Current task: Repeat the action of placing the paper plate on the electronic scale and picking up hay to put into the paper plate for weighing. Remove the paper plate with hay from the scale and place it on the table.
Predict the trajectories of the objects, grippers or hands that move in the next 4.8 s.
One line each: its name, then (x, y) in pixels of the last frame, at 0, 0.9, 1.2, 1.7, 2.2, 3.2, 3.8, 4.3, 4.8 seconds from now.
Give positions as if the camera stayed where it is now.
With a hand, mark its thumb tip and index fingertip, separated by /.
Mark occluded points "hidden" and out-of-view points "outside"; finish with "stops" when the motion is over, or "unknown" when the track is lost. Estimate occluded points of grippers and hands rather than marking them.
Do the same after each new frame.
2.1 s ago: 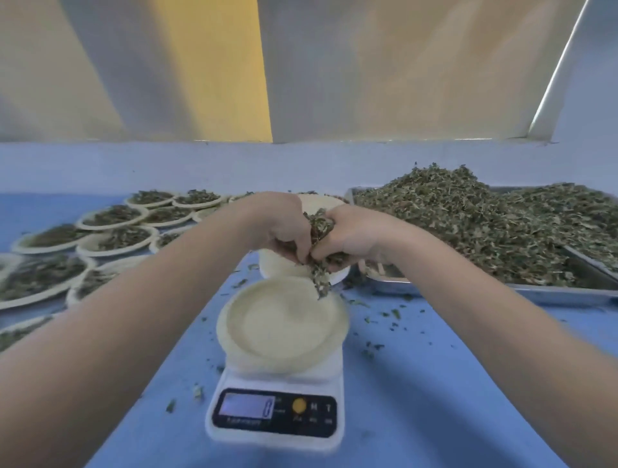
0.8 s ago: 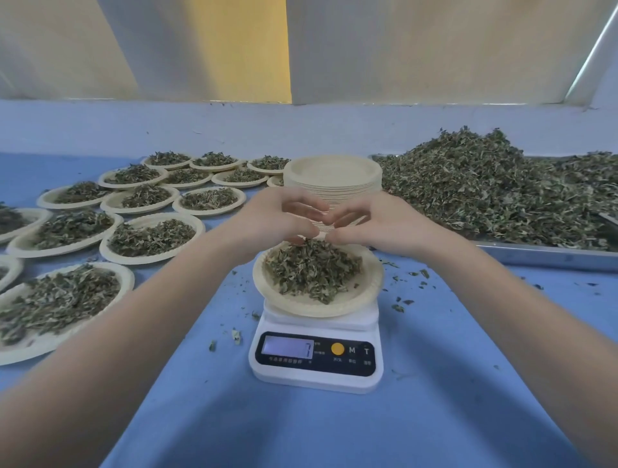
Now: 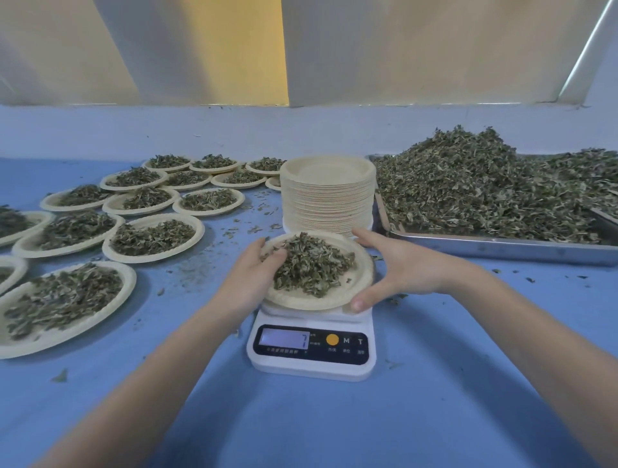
beige paper plate: (317, 270) (164, 188) (182, 167) (196, 189) (187, 183) stops
beige paper plate: (328, 171) (328, 171) (328, 171) (328, 171) (328, 171) (326, 160) (320, 155) (319, 264) (321, 268)
handful of dried hay: (311, 263) (160, 178) (176, 160) (191, 184) stops
left hand: (284, 244)/(269, 230) (127, 179)/(97, 162) (149, 167)/(136, 164) (171, 189)/(168, 194) (180, 147)/(178, 150) (289, 168)/(282, 160) (267, 160)/(275, 153) (271, 253)/(274, 233) (254, 244)/(254, 246)
right hand: (353, 313)/(346, 225) (194, 179)/(193, 181) (210, 159)/(207, 162) (223, 178)/(219, 184) (198, 130)/(197, 135) (365, 153)/(361, 154) (374, 150)/(378, 162) (371, 258)/(373, 264) (365, 232)/(371, 223)

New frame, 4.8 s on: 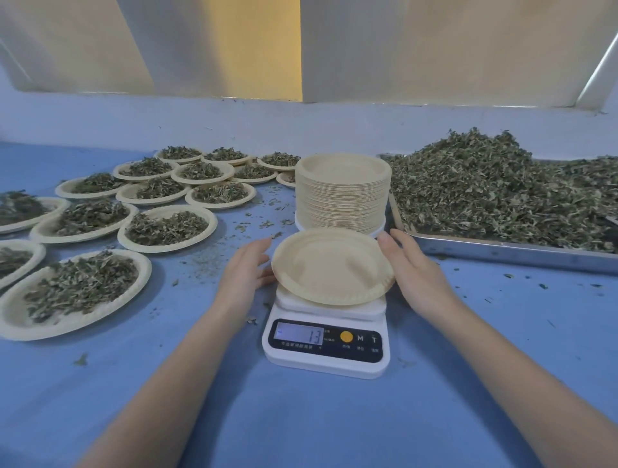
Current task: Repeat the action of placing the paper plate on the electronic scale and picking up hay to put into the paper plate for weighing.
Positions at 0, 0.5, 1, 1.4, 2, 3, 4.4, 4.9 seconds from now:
beige paper plate: (333, 265) (333, 265) (333, 265) (333, 265) (333, 265) (333, 265) (333, 265) (336, 248)
handful of dried hay: hidden hidden hidden hidden (441, 176) (449, 163) (339, 260) (336, 242)
left hand: (270, 239)/(270, 241) (279, 244)/(262, 237) (369, 209)/(355, 182) (442, 208)/(444, 184) (439, 194)/(422, 158) (461, 201)/(442, 150) (299, 223)/(282, 206) (289, 201)/(289, 203)
right hand: (381, 232)/(385, 223) (389, 238)/(393, 226) (383, 214)/(389, 194) (443, 211)/(445, 184) (438, 181)/(440, 161) (454, 149)/(449, 147) (363, 218)/(362, 207) (379, 192)/(368, 188)

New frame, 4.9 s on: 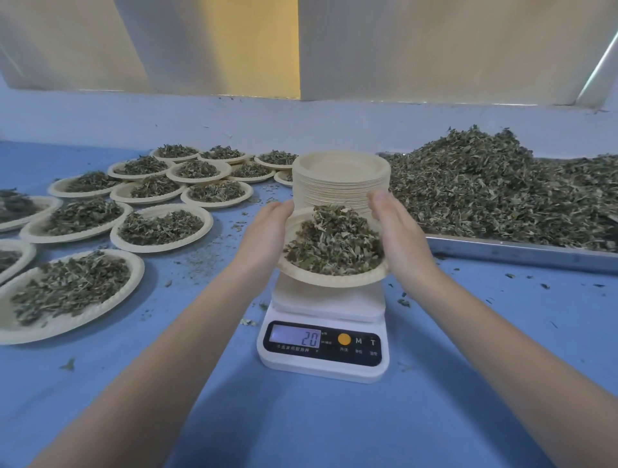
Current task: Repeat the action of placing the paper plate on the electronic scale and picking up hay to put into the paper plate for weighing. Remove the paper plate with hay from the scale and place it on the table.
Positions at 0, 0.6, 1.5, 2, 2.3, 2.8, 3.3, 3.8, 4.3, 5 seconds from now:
beige paper plate: (334, 247) (332, 268) (331, 267) (333, 267) (300, 226) (189, 184) (245, 159) (260, 170) (252, 166) (257, 172)
handful of dried hay: (334, 241) (332, 262) (333, 262) (334, 261) (304, 220) (194, 180) (245, 159) (260, 169) (252, 166) (258, 170)
left hand: (286, 199)/(286, 201) (285, 226)/(274, 220) (252, 219)/(245, 214) (291, 231)/(275, 225) (247, 198)/(238, 187) (127, 176)/(129, 160) (216, 165)/(216, 158) (245, 193)/(240, 179) (240, 185)/(237, 173) (341, 123)/(354, 124)
right hand: (378, 190)/(367, 186) (372, 210)/(362, 208) (392, 212)/(376, 210) (381, 217)/(367, 218) (352, 177)/(341, 171) (235, 171)/(228, 184) (276, 172)/(262, 172) (284, 178)/(276, 182) (269, 177)/(274, 182) (345, 121)/(340, 120)

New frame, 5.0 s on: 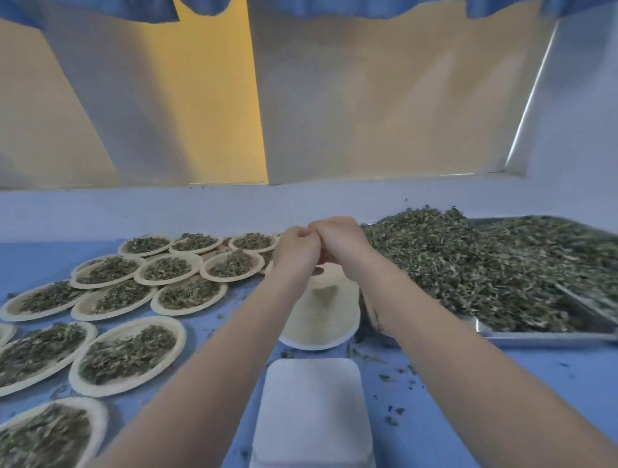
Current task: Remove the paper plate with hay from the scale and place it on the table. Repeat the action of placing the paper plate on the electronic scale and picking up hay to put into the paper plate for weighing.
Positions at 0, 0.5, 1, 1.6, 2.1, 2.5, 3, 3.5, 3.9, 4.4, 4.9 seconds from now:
beige paper plate: (323, 272) (316, 271) (314, 253) (320, 352) (312, 389) (309, 392) (307, 382) stops
left hand: (310, 242)/(322, 243) (281, 281)/(281, 279) (271, 261)/(275, 256) (258, 355)/(262, 360) (267, 383)/(257, 352) (266, 384)/(237, 354) (283, 385)/(240, 344) (405, 326)/(402, 278) (418, 331)/(406, 292) (428, 332)/(416, 287) (430, 327)/(419, 294)
right hand: (313, 237)/(309, 237) (343, 268)/(349, 270) (354, 250)/(354, 256) (376, 338)/(390, 352) (356, 371)/(367, 387) (350, 359)/(372, 332) (349, 362)/(371, 331) (400, 315)/(406, 280) (471, 302)/(470, 282) (444, 310)/(430, 289) (431, 320)/(422, 299)

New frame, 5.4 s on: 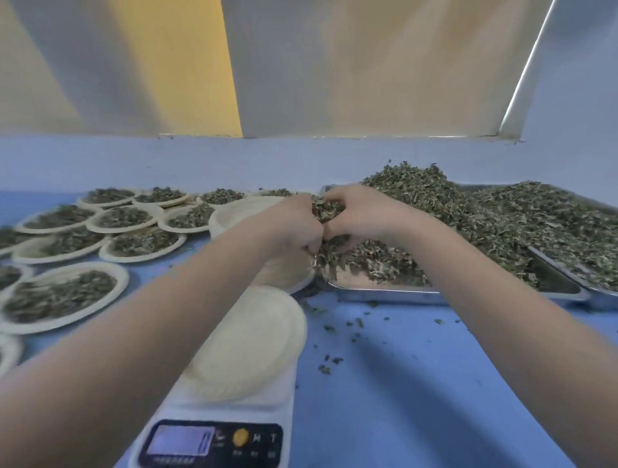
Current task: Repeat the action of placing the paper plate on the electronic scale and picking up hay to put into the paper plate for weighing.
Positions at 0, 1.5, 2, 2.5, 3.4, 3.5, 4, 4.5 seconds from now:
handful of dried hay: (327, 220) (234, 336) stops
small bunch of dried hay: hidden hidden hidden hidden (404, 263) (405, 262) (355, 242) (219, 314)
left hand: (313, 249)/(313, 229) (208, 292)/(223, 267) (335, 262)/(339, 241) (401, 262)/(392, 248) (389, 272)/(381, 261) (391, 272)/(390, 271) (342, 221)/(342, 223) (197, 285)/(225, 277)
right hand: (315, 236)/(310, 202) (234, 300)/(231, 292) (335, 264)/(330, 261) (411, 283)/(408, 263) (401, 287)/(388, 265) (405, 285)/(393, 271) (347, 251)/(338, 238) (203, 300)/(204, 281)

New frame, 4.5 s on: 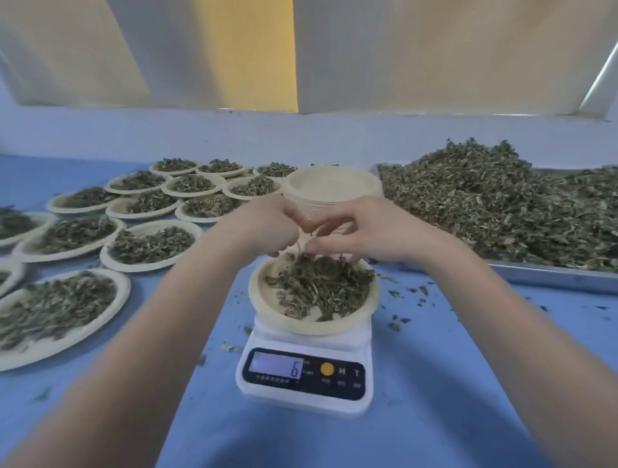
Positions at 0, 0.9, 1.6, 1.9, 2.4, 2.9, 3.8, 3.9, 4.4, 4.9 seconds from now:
small bunch of dried hay: hidden hidden hidden (300, 263) (323, 229) (316, 237) (294, 243) (294, 244) (345, 215) (439, 206)
left hand: (289, 236)/(312, 232) (278, 243)/(283, 229) (273, 247)/(279, 234) (272, 250)/(277, 236) (271, 250)/(276, 237) (277, 253)/(280, 240) (296, 249)/(284, 219) (293, 250)/(286, 221) (347, 211)/(339, 196) (445, 216)/(435, 177)
right hand: (303, 245)/(298, 231) (300, 231)/(300, 231) (308, 217)/(305, 218) (273, 275)/(285, 258) (307, 207)/(307, 212) (299, 215)/(298, 219) (284, 231)/(280, 231) (285, 233)/(280, 232) (342, 198)/(335, 201) (426, 212)/(418, 207)

